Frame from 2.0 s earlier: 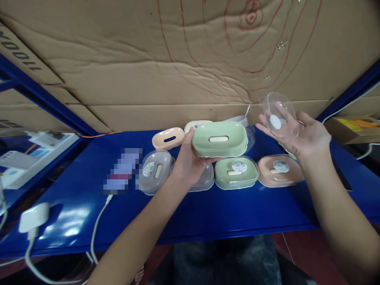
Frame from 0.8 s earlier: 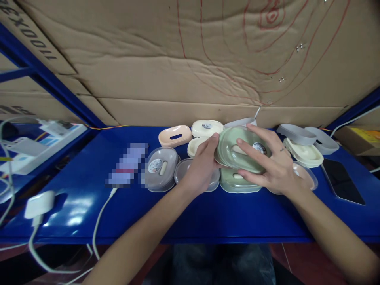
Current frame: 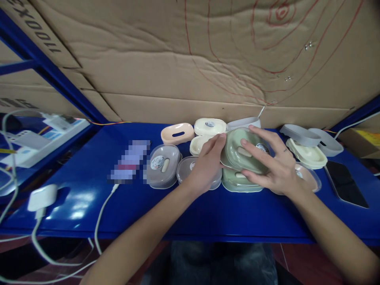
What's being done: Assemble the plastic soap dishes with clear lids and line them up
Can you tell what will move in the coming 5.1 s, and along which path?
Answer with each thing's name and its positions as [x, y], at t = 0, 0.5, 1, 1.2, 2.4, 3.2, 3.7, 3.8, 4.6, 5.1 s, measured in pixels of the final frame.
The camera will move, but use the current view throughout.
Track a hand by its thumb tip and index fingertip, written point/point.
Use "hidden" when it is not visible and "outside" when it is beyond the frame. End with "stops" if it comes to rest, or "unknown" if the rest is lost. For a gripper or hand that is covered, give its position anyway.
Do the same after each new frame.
green soap dish with cream insert: [245, 152] hidden [298, 147] hidden [295, 144] [294, 149] stops
clear lid with sticker: [248, 149] hidden [294, 148] [315, 131] [292, 142] [290, 146] stops
cream oval tray: [308, 152] [308, 152] [308, 152] [308, 152] [308, 152] [308, 152] [308, 152] [308, 152] [307, 143] [313, 139]
left hand: [231, 129]/[236, 140] [254, 154]/[243, 137] [253, 156]/[242, 140] [252, 154]/[240, 131] [239, 140]/[240, 140] stops
right hand: [241, 166]/[243, 143] [265, 145]/[268, 120] [261, 151]/[263, 138] [283, 129]/[286, 122] [289, 134]/[293, 132] [286, 145]/[284, 139] [300, 164]/[309, 149] [297, 163]/[309, 148] [303, 154]/[308, 148] [311, 149]/[312, 152]

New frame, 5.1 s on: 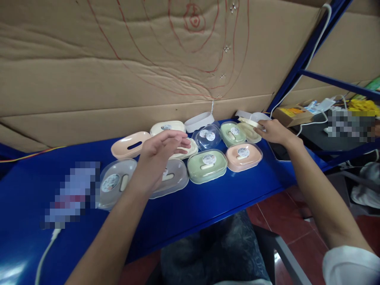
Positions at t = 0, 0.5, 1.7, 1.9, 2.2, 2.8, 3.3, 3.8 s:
cream oval tray: [249, 122] [262, 110] [182, 139] [184, 141] [184, 140] [194, 141] [192, 142] hidden
gray slotted soap dish: [245, 116] [245, 116] [245, 116] [240, 119] [243, 108] [178, 138] [183, 140] [188, 140]
left hand: [184, 135]/[189, 139] [186, 135]/[190, 139] [164, 126]/[175, 125] [163, 127]/[175, 127] [164, 128]/[176, 126] [168, 130]/[184, 128] [190, 145]/[186, 135] [194, 152]/[193, 140]
right hand: [254, 129]/[257, 131] [270, 109]/[271, 118] [243, 127]/[244, 119] [243, 128]/[246, 122] [248, 117]/[252, 112] [197, 160]/[189, 134] [198, 162]/[193, 127] [212, 147]/[217, 141]

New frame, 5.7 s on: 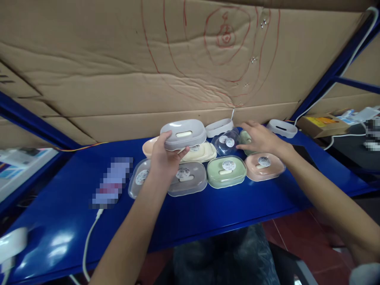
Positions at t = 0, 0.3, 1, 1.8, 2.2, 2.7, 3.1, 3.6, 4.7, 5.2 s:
cream oval tray: [183, 135] [191, 137] [208, 142] [214, 146] [214, 146] [217, 143] [221, 140] hidden [226, 146] hidden
gray slotted soap dish: [183, 135] [189, 136] [207, 141] [212, 145] [211, 146] [209, 143] [221, 135] [228, 141] [232, 140] [297, 110]
clear lid with sticker: [227, 142] [227, 143] [219, 129] [214, 141] [213, 142] [211, 143] [222, 143] [229, 149] [233, 149] [294, 107]
right hand: [237, 146]/[234, 129] [235, 150]/[222, 132] [223, 152]/[217, 111] [219, 162]/[210, 126] [218, 162]/[209, 127] [222, 150]/[220, 122] [228, 160]/[235, 128] [232, 168]/[239, 144] [234, 168]/[235, 141] [286, 116]/[300, 112]

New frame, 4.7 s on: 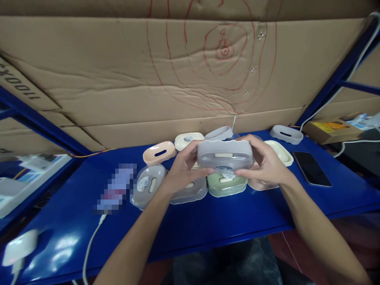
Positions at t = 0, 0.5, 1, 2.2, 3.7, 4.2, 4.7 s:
gray slotted soap dish: [225, 152] [291, 122] [268, 130] [253, 135] stops
clear lid with sticker: [225, 162] [289, 118] [267, 127] [253, 132] stops
gray slotted soap dish: [287, 135] [287, 135] [287, 135] [283, 133] [196, 148] [194, 153] [187, 155]
cream oval tray: [280, 153] [280, 153] [280, 153] [280, 153] [276, 152] [268, 145] [253, 133]
left hand: [218, 173]/[212, 147] [207, 149]/[206, 143] [205, 148]/[206, 149] [209, 150]/[210, 153] [190, 143]/[191, 142] [194, 144]/[194, 142] [199, 143]/[197, 141]
right hand: [232, 178]/[233, 150] [288, 123]/[303, 119] [272, 122]/[276, 123] [279, 137]/[285, 132] [271, 158]/[278, 150] unknown

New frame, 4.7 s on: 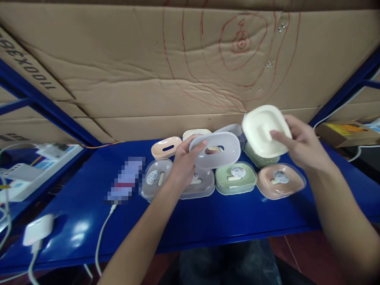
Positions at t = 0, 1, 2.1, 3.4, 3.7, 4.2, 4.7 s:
gray slotted soap dish: [215, 150] [232, 170] [226, 153] [191, 137] [192, 137] [206, 144] [210, 148]
cream oval tray: [267, 131] [244, 161] [227, 152] [193, 137] [194, 136] [209, 143] [212, 153]
clear lid with sticker: [238, 144] [238, 144] hidden [231, 147] [237, 142] [245, 129] [213, 145]
left hand: [211, 139]/[208, 137] [225, 155]/[224, 150] [221, 149]/[218, 147] [185, 133]/[184, 131] [183, 132]/[185, 130] [197, 132]/[200, 133] [199, 136]/[208, 136]
right hand: [269, 132]/[268, 121] [262, 130]/[229, 153] [235, 151]/[235, 146] [232, 151]/[221, 147] [242, 154]/[223, 137] [237, 150]/[237, 105] [207, 164]/[199, 133]

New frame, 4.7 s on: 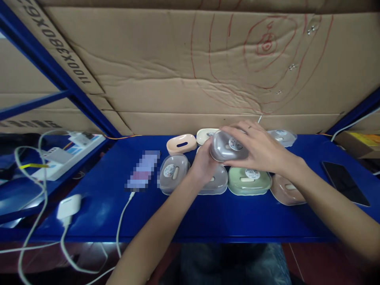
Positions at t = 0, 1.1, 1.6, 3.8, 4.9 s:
gray slotted soap dish: [228, 147] [235, 144] [241, 145] [230, 153] [242, 145]
cream oval tray: [226, 153] hidden [240, 147] [228, 151] [240, 145]
clear lid with sticker: [230, 144] [236, 144] [241, 149] [234, 153] [241, 148]
left hand: [216, 135]/[225, 136] [235, 139]/[227, 134] [244, 156]/[232, 136] [213, 136]/[220, 138] [232, 148]/[229, 137]
right hand: [223, 162]/[218, 132] [234, 152]/[231, 122] [248, 163]/[246, 143] [227, 170]/[237, 134] [253, 153]/[248, 140]

